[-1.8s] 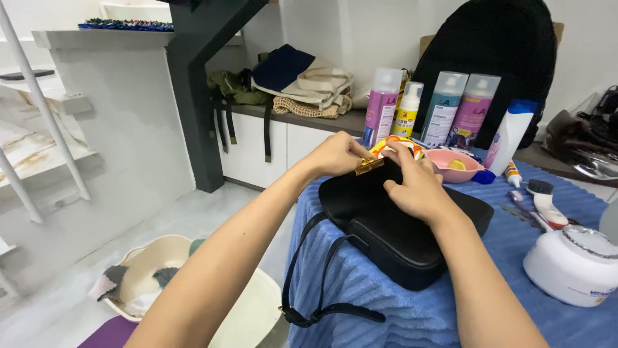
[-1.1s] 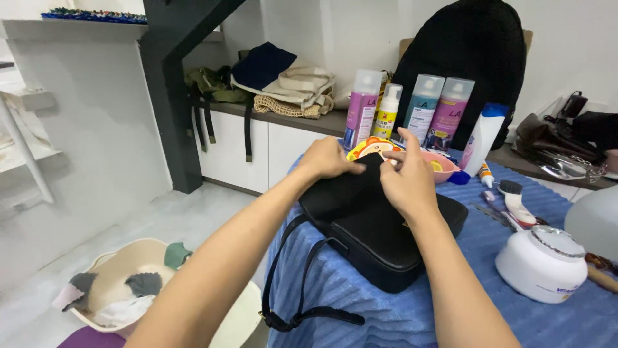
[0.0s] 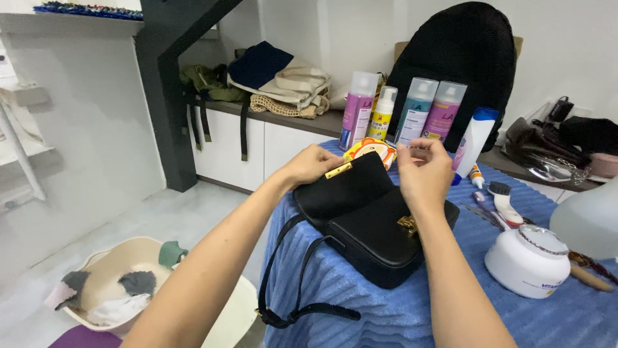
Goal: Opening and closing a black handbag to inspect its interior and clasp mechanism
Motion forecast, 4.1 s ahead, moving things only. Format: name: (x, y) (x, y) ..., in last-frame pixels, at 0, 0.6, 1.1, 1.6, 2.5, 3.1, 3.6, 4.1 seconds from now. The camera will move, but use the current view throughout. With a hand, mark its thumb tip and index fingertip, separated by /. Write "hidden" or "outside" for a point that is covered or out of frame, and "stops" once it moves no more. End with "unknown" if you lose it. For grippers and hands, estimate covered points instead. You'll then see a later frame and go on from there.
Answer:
black leather handbag with gold clasp: (372, 221) (370, 219) (376, 216) (373, 217) (360, 215) (356, 219) (359, 215) (381, 191)
left hand: (341, 163)/(342, 169) (336, 169)/(342, 158) (340, 177)/(349, 158) (335, 184)/(350, 165) (323, 179)/(346, 160) (318, 183)/(345, 160) (290, 171)/(299, 183) (349, 198)/(350, 172)
right hand: (400, 148)/(410, 143) (450, 129)/(409, 146) (460, 129)/(433, 141) (453, 187)/(454, 175) (307, 267)/(334, 213) (304, 298)/(308, 225) (340, 235)/(346, 212) (344, 204)/(355, 160)

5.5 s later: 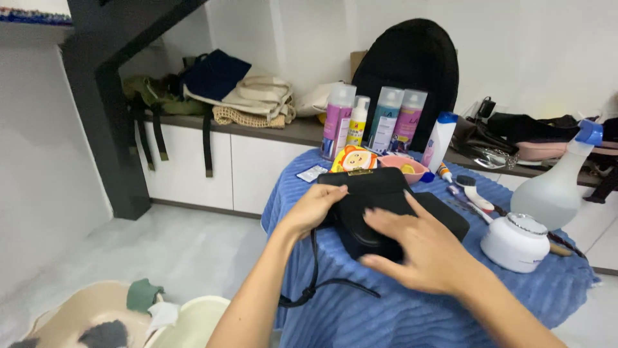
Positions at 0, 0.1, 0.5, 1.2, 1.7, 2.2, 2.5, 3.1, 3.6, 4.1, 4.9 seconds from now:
left hand: (347, 190)/(356, 202) (345, 188)/(343, 204) (348, 187)/(356, 201) (345, 188)/(354, 198) (343, 187)/(353, 198) (344, 185)/(354, 200) (345, 186)/(353, 200) (343, 186)/(347, 199) (341, 182)/(341, 203) (334, 169)/(340, 201) (320, 166)/(338, 199)
right hand: (364, 265)/(364, 216) (333, 285)/(338, 210) (366, 250)/(360, 210) (362, 299)/(351, 235) (364, 295)/(345, 242) (365, 306)/(348, 240) (371, 284)/(361, 229) (338, 249)/(356, 196) (338, 275)/(352, 205) (341, 275)/(355, 210) (315, 268)/(327, 200)

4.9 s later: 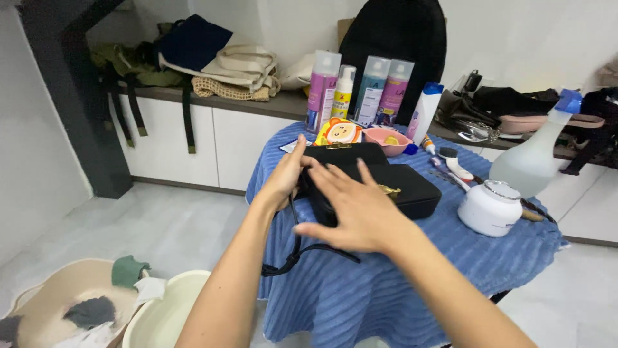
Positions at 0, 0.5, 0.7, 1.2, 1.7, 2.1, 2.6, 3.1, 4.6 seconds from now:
left hand: (302, 135)/(321, 168) (303, 137)/(322, 167) (308, 138)/(324, 167) (308, 137)/(324, 167) (311, 139)/(323, 166) (315, 141)/(324, 167) (323, 143)/(328, 166) (322, 145)/(326, 167) (330, 153)/(334, 167)
right hand: (297, 233)/(308, 167) (435, 225)/(436, 191) (525, 162)/(526, 171) (501, 171)/(517, 212) (500, 170)/(525, 205) (508, 166)/(529, 171) (491, 153)/(482, 146) (375, 206)/(385, 172) (365, 201)/(357, 183)

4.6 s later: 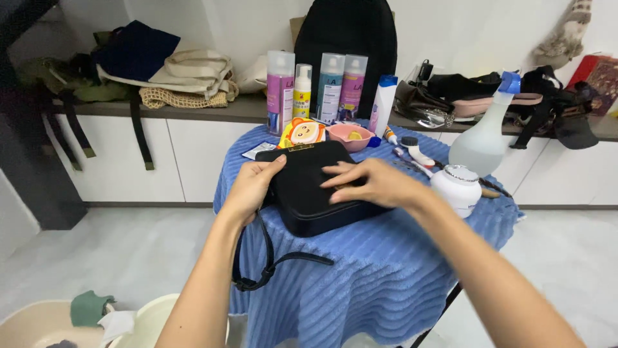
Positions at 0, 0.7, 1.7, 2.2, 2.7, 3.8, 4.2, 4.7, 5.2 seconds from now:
right hand: (330, 201)/(320, 185) (360, 194)/(350, 174) (347, 197)/(336, 187) (329, 200)/(325, 180) (332, 200)/(327, 176) (354, 190)/(338, 191) (354, 183)/(338, 205) (353, 199)/(334, 192) (328, 203)/(323, 197)

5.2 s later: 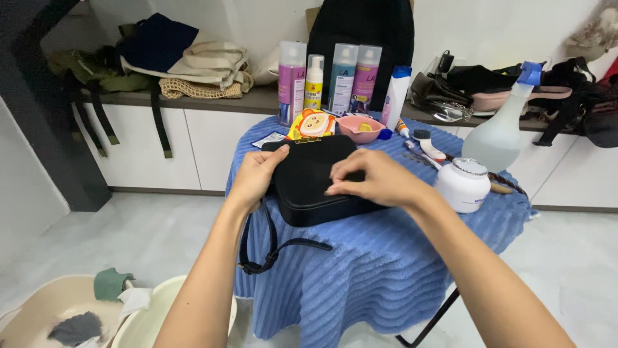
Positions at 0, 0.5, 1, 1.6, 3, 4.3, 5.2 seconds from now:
right hand: (330, 193)/(325, 187) (364, 147)/(355, 159) (349, 182)/(332, 185) (347, 192)/(332, 189) (327, 176)/(334, 188) (361, 190)/(343, 180) (355, 188)/(343, 181)

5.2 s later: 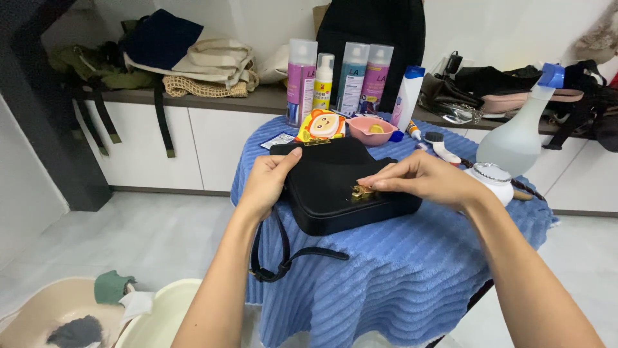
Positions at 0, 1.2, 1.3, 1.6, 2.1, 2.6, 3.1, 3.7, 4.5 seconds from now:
left hand: (301, 153)/(307, 165) (298, 157)/(304, 168) (301, 155)/(307, 166) (299, 153)/(305, 167) (296, 156)/(301, 168) (303, 155)/(281, 179) (302, 161)/(305, 178) (299, 157)/(303, 173) (296, 155)/(299, 172)
right hand: (374, 193)/(361, 185) (357, 200)/(349, 182) (354, 201)/(350, 187) (356, 168)/(342, 166) (342, 195)/(332, 184) (315, 257)/(323, 190) (334, 210)/(348, 190) (350, 280)/(334, 201) (396, 174)/(379, 176)

